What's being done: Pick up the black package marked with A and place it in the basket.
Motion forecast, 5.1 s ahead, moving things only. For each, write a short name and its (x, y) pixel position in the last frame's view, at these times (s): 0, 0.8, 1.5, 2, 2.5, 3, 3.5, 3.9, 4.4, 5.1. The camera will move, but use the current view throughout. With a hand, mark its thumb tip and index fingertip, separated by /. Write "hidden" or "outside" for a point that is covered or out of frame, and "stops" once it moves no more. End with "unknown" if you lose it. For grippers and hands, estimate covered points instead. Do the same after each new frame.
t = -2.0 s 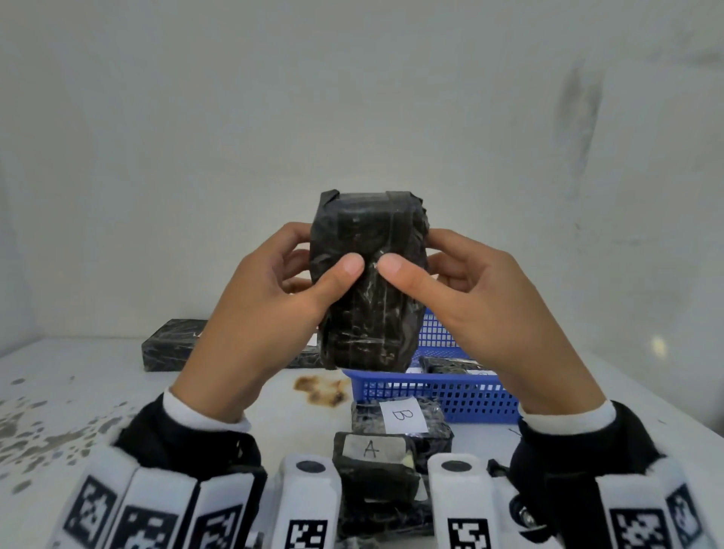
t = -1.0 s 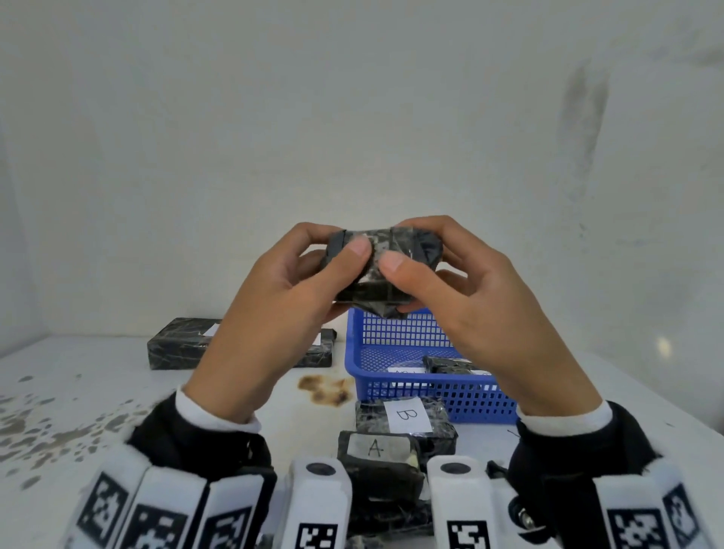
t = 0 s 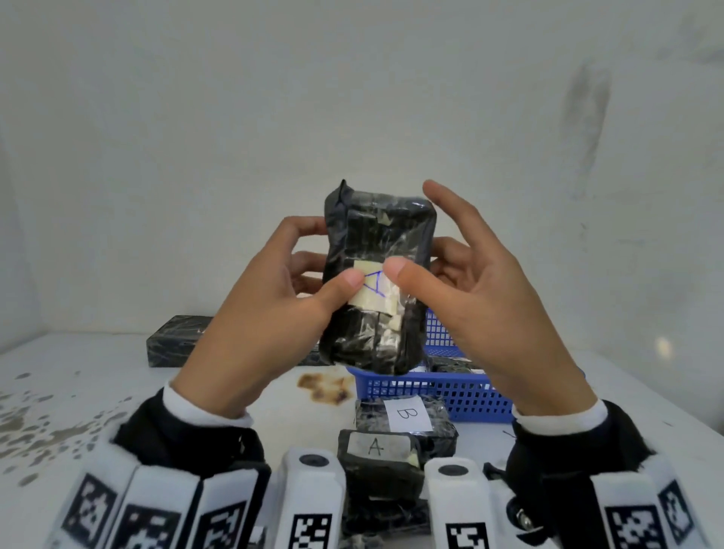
black package with yellow A label: (377, 280) (375, 275) (389, 243) (372, 252) (372, 259) (376, 262) (379, 271) (388, 273) (448, 287) (466, 333)
left hand: (370, 265)/(353, 223) (366, 235)/(360, 241) (366, 267)/(334, 241) (328, 223)/(320, 186) (365, 259)/(329, 186) (361, 251)/(341, 224) (333, 239)/(340, 245) (343, 235)/(349, 253) (370, 287)/(361, 299) (369, 340)/(356, 312)
right hand: (387, 266)/(415, 180) (397, 255)/(401, 234) (468, 224)/(438, 211) (416, 258)/(423, 191) (401, 276)/(410, 215) (424, 238)/(412, 193) (420, 235)/(412, 224) (434, 247)/(438, 181) (486, 283)/(489, 256) (481, 318)/(491, 309)

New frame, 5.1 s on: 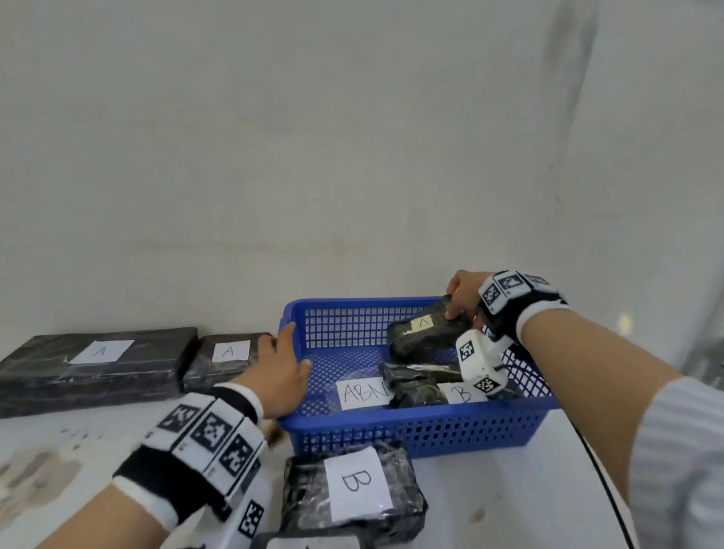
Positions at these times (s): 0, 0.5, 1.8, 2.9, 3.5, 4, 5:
black package with yellow A label: (428, 331) (428, 344) (430, 371) stops
narrow black package with white A label: hidden hidden outside (306, 386) (222, 280) (256, 261) (272, 259)
left hand: (308, 360)/(291, 320) (300, 357)/(289, 320) (177, 521)/(181, 535) (226, 392)/(205, 246) (125, 278)/(127, 230) (159, 258)/(147, 229) (163, 292)/(155, 219)
right hand: (446, 316)/(456, 303) (454, 343)/(458, 328) outside (361, 352)/(332, 354) (288, 347)/(290, 239) (320, 297)/(336, 170) (315, 264)/(339, 205)

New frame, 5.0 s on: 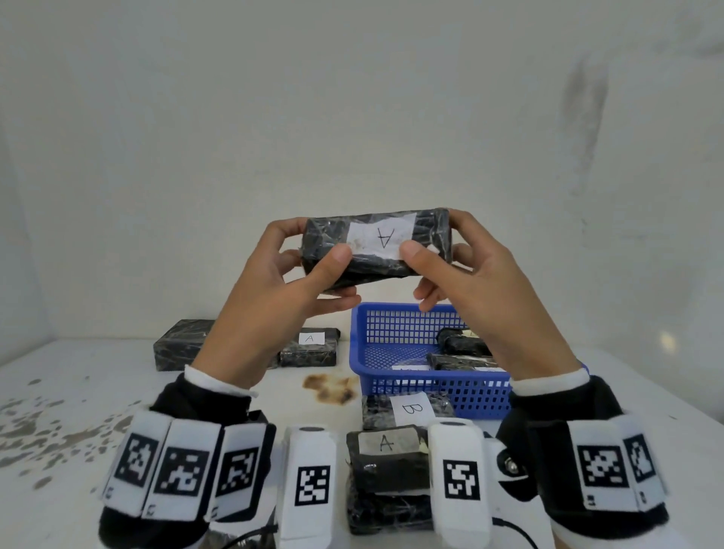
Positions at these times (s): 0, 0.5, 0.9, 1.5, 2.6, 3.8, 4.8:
narrow black package with white A label: (377, 243) (378, 250) (375, 251) (367, 259) (374, 258) (384, 252) (374, 257)
left hand: (349, 245)/(326, 223) (347, 248)/(327, 225) (356, 248)/(335, 234) (347, 226)/(326, 239) (369, 241)/(340, 227) (364, 244)/(348, 245) (377, 260)/(345, 229)
right hand: (403, 241)/(411, 216) (406, 256)/(414, 223) (396, 257)/(404, 221) (410, 227)/(394, 226) (399, 251)/(404, 230) (406, 237)/(412, 243) (388, 268)/(399, 227)

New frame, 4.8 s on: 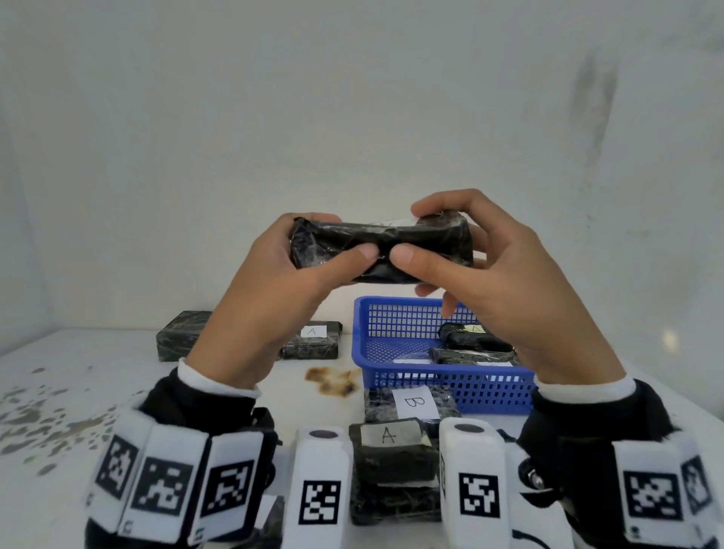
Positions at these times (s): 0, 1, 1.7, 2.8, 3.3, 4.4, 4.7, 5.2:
narrow black package with white A label: (381, 248) (384, 242) (379, 243) (391, 257) (392, 268) (386, 255) (382, 253) (366, 251)
left hand: (385, 250)/(351, 220) (357, 233)/(345, 221) (366, 237)/(337, 204) (364, 228)/(361, 216) (375, 235)/(370, 202) (375, 235)/(384, 218) (365, 217)/(372, 226) (342, 231)/(320, 232)
right hand: (395, 259)/(407, 218) (412, 236)/(414, 220) (420, 214)/(426, 167) (405, 238)/(403, 245) (411, 243)/(390, 246) (396, 244)/(386, 227) (386, 261)/(380, 241) (378, 287)/(376, 250)

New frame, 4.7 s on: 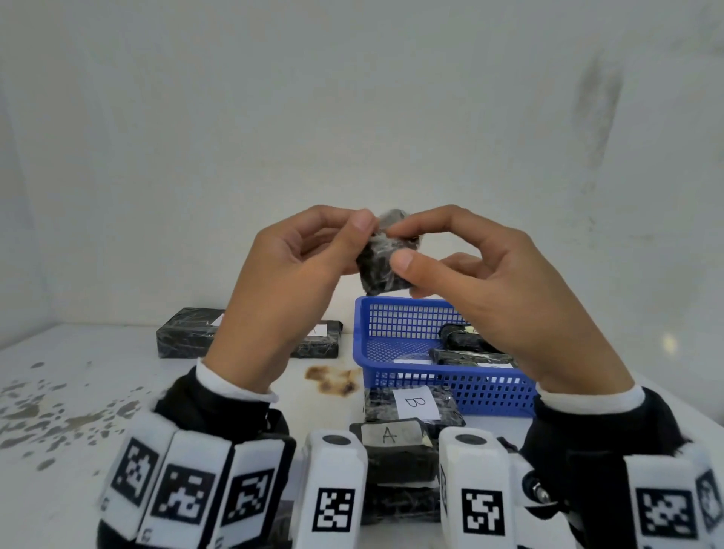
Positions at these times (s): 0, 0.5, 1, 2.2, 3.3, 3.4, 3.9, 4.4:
narrow black package with white A label: (388, 252) (371, 250) (375, 248) (404, 263) (405, 249) (407, 254) (381, 217) (392, 236)
left hand: (371, 216)/(378, 225) (348, 230)/(324, 231) (358, 225)/(344, 201) (381, 225)/(374, 210) (385, 231)/(392, 236) (382, 211)/(391, 232) (376, 231)/(364, 210) (381, 230)/(379, 218)
right hand: (392, 260)/(387, 240) (383, 286)/(382, 249) (380, 270)/(393, 203) (420, 226)/(400, 208) (418, 231)/(403, 225) (424, 230)/(408, 227) (392, 267)/(417, 168) (400, 247)/(397, 201)

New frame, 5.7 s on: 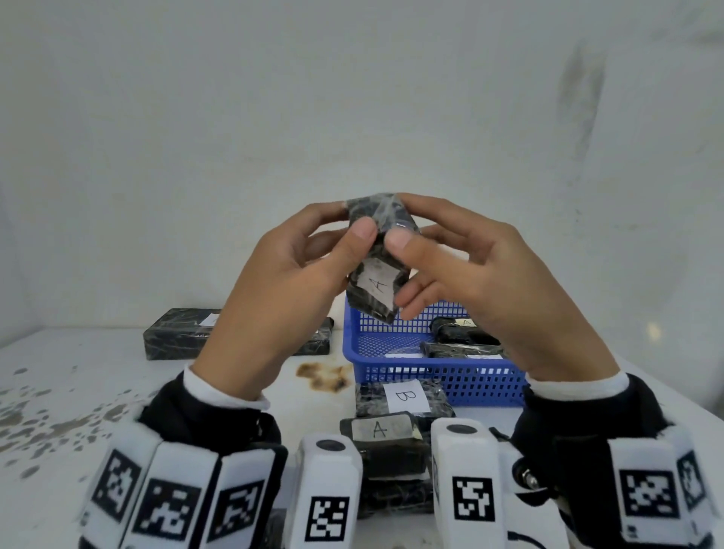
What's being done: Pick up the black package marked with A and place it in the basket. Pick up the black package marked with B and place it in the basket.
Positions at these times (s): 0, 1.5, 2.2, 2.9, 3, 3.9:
narrow black package with white A label: (380, 257) (405, 323) hidden hidden hidden hidden
left hand: (372, 222)/(378, 211) (359, 320)/(347, 305) (361, 346)/(351, 327) (333, 324)/(330, 325) (326, 323)/(323, 329) (278, 392)/(288, 396)
right hand: (386, 238)/(376, 203) (432, 312)/(431, 298) (427, 351)/(439, 357) (414, 376)/(413, 375) (399, 428)/(398, 425) outside

